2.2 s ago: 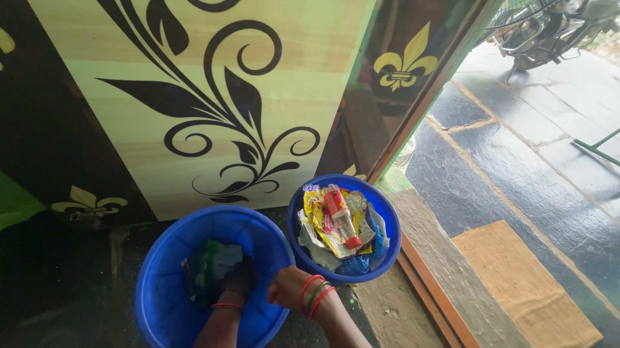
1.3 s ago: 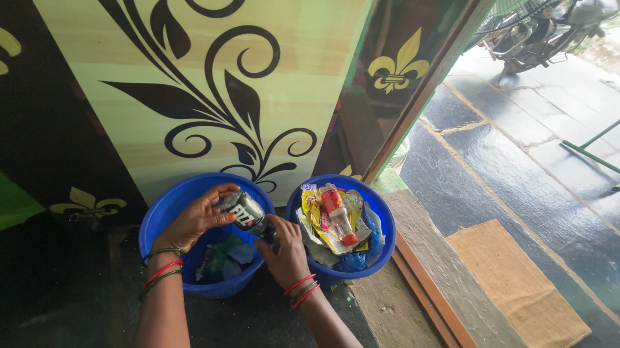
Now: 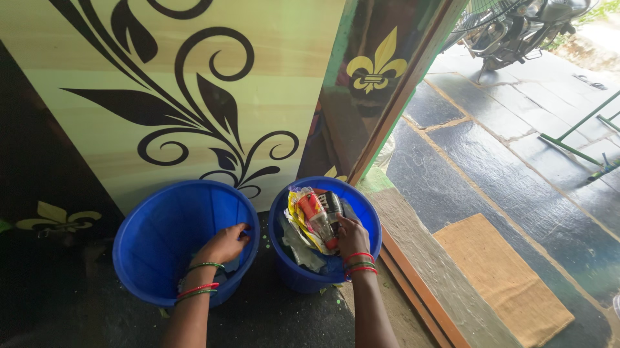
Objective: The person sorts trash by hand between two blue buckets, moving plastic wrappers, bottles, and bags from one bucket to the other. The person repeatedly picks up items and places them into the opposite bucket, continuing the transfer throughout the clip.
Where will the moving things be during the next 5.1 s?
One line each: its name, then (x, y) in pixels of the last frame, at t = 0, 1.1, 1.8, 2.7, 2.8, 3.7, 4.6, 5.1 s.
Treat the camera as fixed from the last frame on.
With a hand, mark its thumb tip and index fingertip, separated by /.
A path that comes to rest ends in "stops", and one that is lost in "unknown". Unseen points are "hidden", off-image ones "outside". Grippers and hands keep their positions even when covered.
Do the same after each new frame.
blue plastic bucket: (186, 244) (196, 274) (194, 284) (186, 251) (190, 243) stops
green plastic bottle: hidden hidden (225, 255) (204, 242) (204, 229) (298, 212) (296, 223) (232, 242)
left hand: (247, 237)/(248, 230) (200, 273)/(201, 249) (236, 278)/(221, 269) (212, 223)/(212, 234) (200, 211)/(214, 221) (289, 201)/(294, 189) (287, 247)/(280, 243) (268, 251)/(258, 234)
right hand: (340, 229)/(338, 214) (257, 326)/(242, 319) (257, 322)/(245, 311) (243, 300)/(233, 293) (240, 293)/(229, 283) (304, 237)/(313, 206) (307, 246)/(303, 220) (320, 234)/(326, 216)

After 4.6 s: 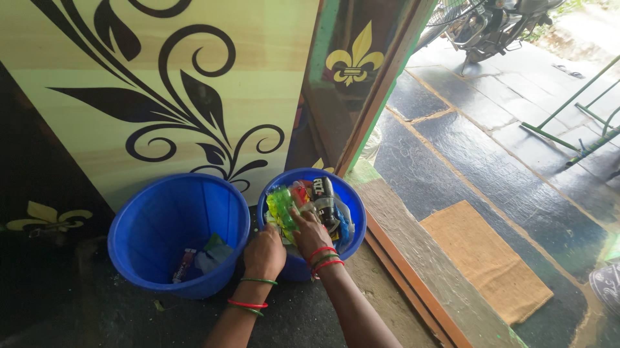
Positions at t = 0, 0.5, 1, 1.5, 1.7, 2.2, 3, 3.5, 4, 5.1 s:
blue plastic bucket: (179, 237) (185, 235) (180, 230) (263, 203) (306, 212) (317, 210) (325, 211) (324, 214) (319, 218) (321, 219)
blue plastic bucket: (311, 222) (315, 222) (323, 252) (323, 327) (323, 327) (308, 319) (208, 228) (206, 235) stops
green plastic bottle: (284, 212) (221, 230) (221, 230) (221, 230) (221, 230) (221, 230) (221, 230) (221, 230) (221, 230) (256, 197)
left hand: (276, 236)/(269, 232) (258, 240)/(248, 223) (227, 254)/(231, 240) (257, 237)/(269, 232) (278, 228)/(283, 226) (265, 289)/(253, 286) (161, 239)/(159, 250) (154, 253)/(156, 271) (160, 260)/(160, 270) (243, 218)/(250, 213)
right hand: (296, 235)/(292, 210) (308, 222)/(313, 205) (369, 259)/(374, 227) (357, 235)/(352, 232) (343, 223)/(342, 233) (352, 231)/(349, 238) (357, 236)/(354, 234) (363, 231)/(362, 231) (359, 234)/(363, 234) (259, 217)/(272, 200)

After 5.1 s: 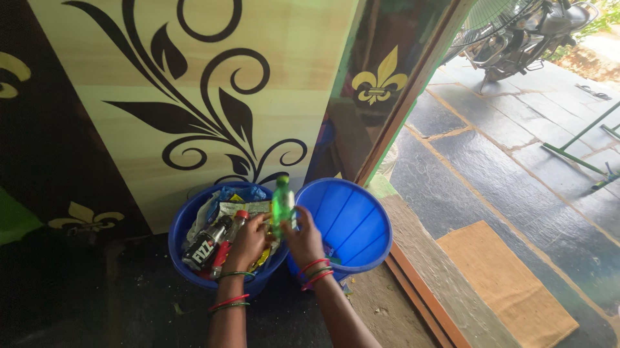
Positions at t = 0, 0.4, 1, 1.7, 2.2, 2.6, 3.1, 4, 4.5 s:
black-label Fizz bottle: (206, 245) (206, 245) (206, 245) (206, 245) (206, 245) (206, 245) (206, 245) (273, 201) (326, 235)
green plastic bottle: (283, 205) (325, 216) hidden hidden (325, 251) (325, 251) hidden hidden hidden
clear bottle with red cap and label: (228, 244) (228, 244) (240, 227) (282, 206) (326, 200) (325, 206) (320, 242) hidden hidden
left hand: (268, 224)/(274, 220) (262, 225)/(262, 221) (252, 239)/(231, 232) (268, 200)/(282, 199) (267, 206)/(269, 205) (269, 219)/(269, 216) (254, 220)/(252, 217) (266, 193)/(254, 174) (275, 231)/(254, 220)
right hand: (283, 224)/(296, 208) (331, 225)/(337, 217) (322, 233)/(324, 231) (293, 232)/(296, 212) (325, 221)/(334, 202) (336, 215)/(325, 208) (330, 231)/(328, 225) (307, 219)/(306, 208) (320, 237)/(337, 224)

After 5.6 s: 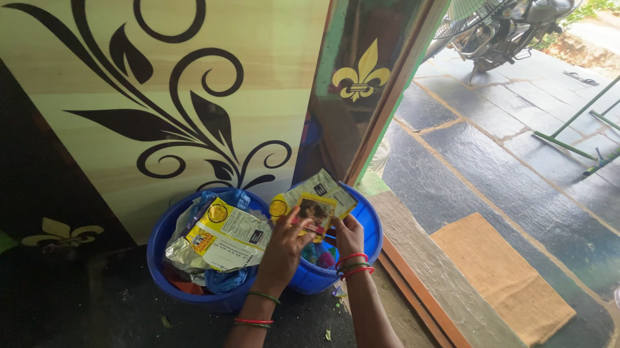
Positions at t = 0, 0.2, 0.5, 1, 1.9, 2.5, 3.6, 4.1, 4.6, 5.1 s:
yellow-white wrapper with small yellow packet: (314, 203) (321, 208) (314, 246) (314, 246) hidden hidden hidden hidden hidden hidden
yellow-white printed pouch: (228, 237) (228, 237) (219, 234) (266, 200) (301, 239) (301, 239) hidden hidden hidden hidden
blue plastic bag: (224, 278) (224, 278) (224, 278) (224, 278) (220, 219) (312, 201) (307, 243) hidden hidden hidden
white printed plastic bag: (180, 251) (180, 251) (180, 251) (180, 251) (180, 251) (180, 251) (269, 188) (292, 216) stops
left hand: (305, 239)/(313, 233) (322, 252)/(324, 228) (288, 248)/(263, 210) (285, 229)/(288, 217) (241, 237)/(229, 222) (277, 219)/(278, 207) (270, 216)/(277, 198) (268, 241)/(254, 221) (251, 241)/(245, 232) (250, 232)/(245, 220)
right hand: (334, 216)/(330, 214) (341, 221)/(351, 222) (332, 228)/(344, 220) (325, 211)/(315, 212) (318, 228)/(323, 219) (329, 216)/(337, 195) (314, 211)/(311, 204) (337, 231)/(353, 219) (305, 237)/(308, 227) (304, 233)/(305, 227)

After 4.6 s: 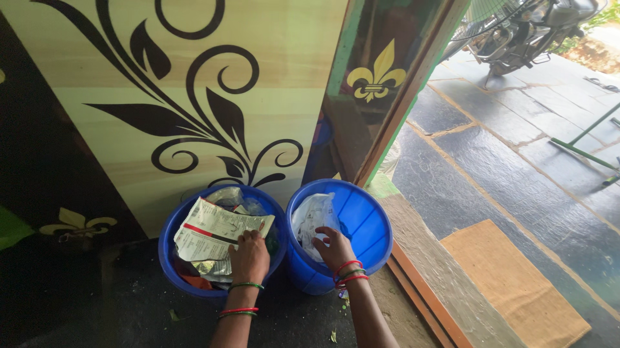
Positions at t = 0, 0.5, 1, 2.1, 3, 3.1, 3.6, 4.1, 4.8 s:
white wrapper with red stripe: (219, 234) (219, 231) (330, 224) (324, 233) hidden hidden hidden hidden hidden
bunch of blue plastic and white-red wrappers: hidden hidden (222, 234) (224, 227) (329, 235) (329, 237) (337, 241) (325, 238) (325, 238)
small yellow and maroon packet: hidden hidden hidden hidden (219, 234) (219, 234) (218, 228) (313, 208) (321, 255)
left hand: (260, 241)/(254, 233) (259, 233)/(254, 221) (326, 260)/(337, 245) (219, 247)/(225, 240) (316, 235)/(306, 222) (286, 226)/(281, 216) (222, 252)/(220, 241) (300, 226)/(306, 211) (246, 234)/(236, 226)
right hand: (314, 239)/(317, 229) (313, 235)/(314, 229) (360, 215)/(365, 208) (302, 270)/(298, 247) (363, 224)/(368, 210) (358, 226)/(358, 214) (311, 256)/(316, 252) (342, 237)/(342, 229) (318, 271)/(313, 262)

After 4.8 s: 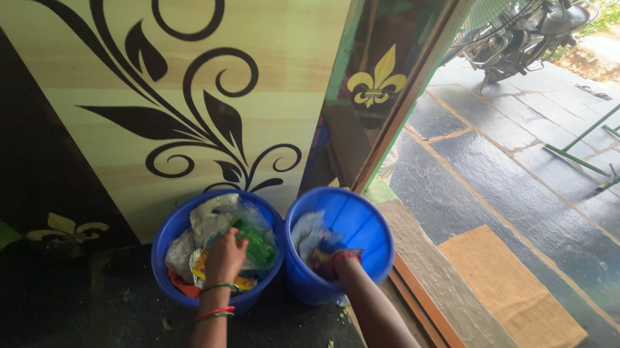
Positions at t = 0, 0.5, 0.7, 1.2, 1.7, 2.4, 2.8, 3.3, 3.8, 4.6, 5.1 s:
green plastic bottle: (254, 243) (253, 238) (269, 221) (330, 257) (330, 257) hidden hidden hidden hidden hidden hidden
translucent plastic bag: hidden (259, 225) (259, 225) (259, 225) (249, 230) (296, 217) (342, 229) (336, 256) (314, 250) hidden hidden
light blue crumpled plastic bag: hidden hidden hidden (222, 242) (222, 242) (222, 242) (222, 242) (248, 246) (261, 211) (319, 247) (317, 246)
yellow and red snack packet: (205, 266) (205, 266) (205, 266) (205, 266) (205, 266) (205, 266) (205, 266) (205, 266) (205, 266) (232, 255) (237, 253)
left hand: (246, 239)/(236, 230) (267, 243)/(230, 233) (277, 231)/(250, 218) (274, 233)/(263, 218) (246, 267)/(250, 249) (302, 232)/(308, 223) (265, 211)/(259, 203) (248, 273)/(242, 246) (242, 220)/(236, 204) (251, 238)/(244, 225) (227, 255)/(210, 243)
right hand: (318, 277)/(313, 267) (322, 249)/(319, 240) (317, 233)/(318, 224) (335, 242)/(346, 229) (329, 244)/(329, 241) (301, 241)/(314, 210) (362, 218)/(363, 214) (326, 260)/(332, 256) (312, 233)/(313, 215) (312, 266)/(308, 265) (319, 259)/(316, 257)

